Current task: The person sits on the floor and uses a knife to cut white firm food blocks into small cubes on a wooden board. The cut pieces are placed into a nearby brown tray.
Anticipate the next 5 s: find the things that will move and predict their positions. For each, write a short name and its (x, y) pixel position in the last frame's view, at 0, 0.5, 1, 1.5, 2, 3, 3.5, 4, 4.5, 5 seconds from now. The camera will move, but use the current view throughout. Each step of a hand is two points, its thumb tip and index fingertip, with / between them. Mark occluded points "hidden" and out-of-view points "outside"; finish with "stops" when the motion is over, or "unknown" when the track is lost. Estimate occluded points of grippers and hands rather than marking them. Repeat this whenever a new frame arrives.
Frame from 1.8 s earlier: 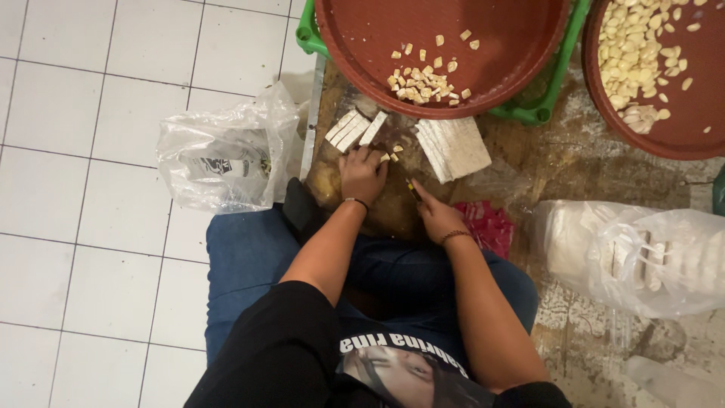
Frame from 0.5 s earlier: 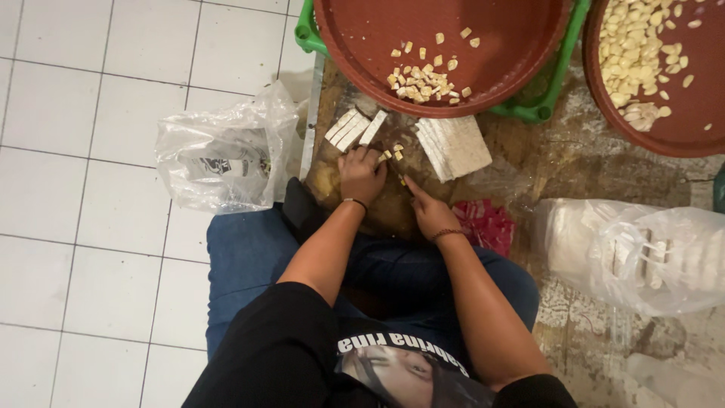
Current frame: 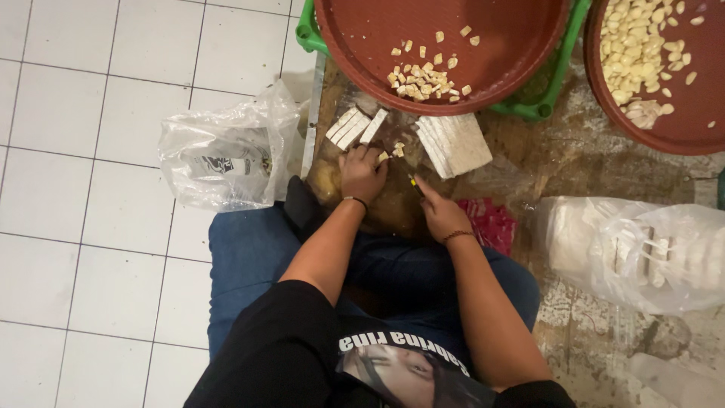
knife with black and yellow handle: (412, 180) (404, 178) (403, 180) (409, 185) (402, 181) (402, 182) (411, 180) (402, 183) (400, 187) (424, 163)
right hand: (423, 202)/(416, 176) (418, 200)/(408, 173) (415, 201)/(405, 174) (422, 205)/(414, 181) (418, 203)/(406, 176) (415, 203)/(405, 178) (424, 199)/(416, 174) (416, 203)/(405, 179) (414, 205)/(403, 181) (431, 188)/(431, 159)

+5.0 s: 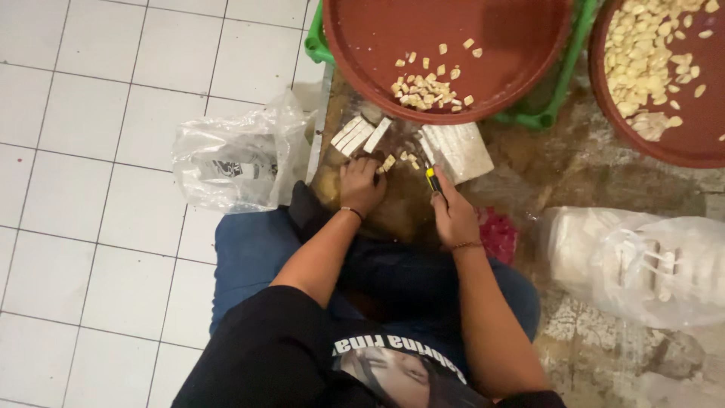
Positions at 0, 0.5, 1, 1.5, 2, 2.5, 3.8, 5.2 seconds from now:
knife with black and yellow handle: (429, 172) (424, 161) (428, 156) (446, 144) (439, 143) (441, 149) (409, 182) (405, 176)
handful of small tempeh cubes: (409, 159) (403, 160) (392, 159) (414, 60) (413, 79) (413, 79) hidden hidden
white tempeh strip: (377, 135) (377, 135) (377, 135) (377, 135) (377, 135) (383, 126) (392, 168) (392, 167)
left hand: (381, 175)/(378, 166) (409, 170)/(402, 149) (396, 160)/(389, 156) (423, 53)/(413, 48) (358, 120)/(350, 122) (382, 125)/(372, 108) (391, 156)/(389, 150) (393, 156)/(389, 152)
right hand: (436, 197)/(437, 168) (428, 188)/(435, 156) (427, 182)/(437, 152) (439, 170)/(448, 148) (434, 168)/(441, 145) (437, 174)/(446, 153) (419, 203)/(411, 175) (415, 195)/(408, 169)

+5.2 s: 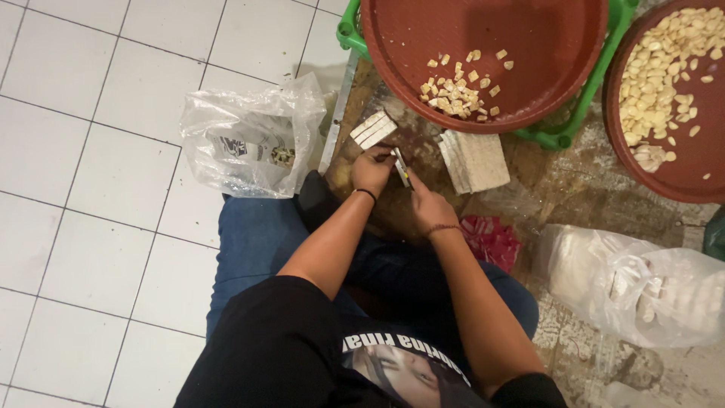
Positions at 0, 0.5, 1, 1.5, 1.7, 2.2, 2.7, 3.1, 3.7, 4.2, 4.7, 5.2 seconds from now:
knife with black and yellow handle: (406, 175) (406, 181) (411, 184) (409, 185) (411, 190) (420, 205) (424, 195) (430, 183) (405, 179) (402, 186) stops
white tempeh strip: (400, 165) (400, 164) (401, 165) (401, 165) (401, 165) (400, 166) (400, 169) (394, 170) (385, 155) stops
left hand: (395, 153)/(392, 148) (394, 152)/(390, 146) (395, 150)/(393, 146) (394, 152)/(389, 145) (394, 151)/(388, 146) (395, 151)/(391, 146) (395, 150)/(391, 144) (398, 153)/(399, 141) (385, 160)/(383, 147) (386, 165)/(382, 156) stops
right hand: (413, 195)/(409, 168) (415, 201)/(412, 173) (417, 205)/(414, 178) (417, 206)/(413, 179) (419, 212)/(415, 185) (430, 226)/(423, 201) (431, 217)/(429, 189) (434, 206)/(435, 177) (413, 201)/(409, 174) (410, 210)/(404, 181) stops

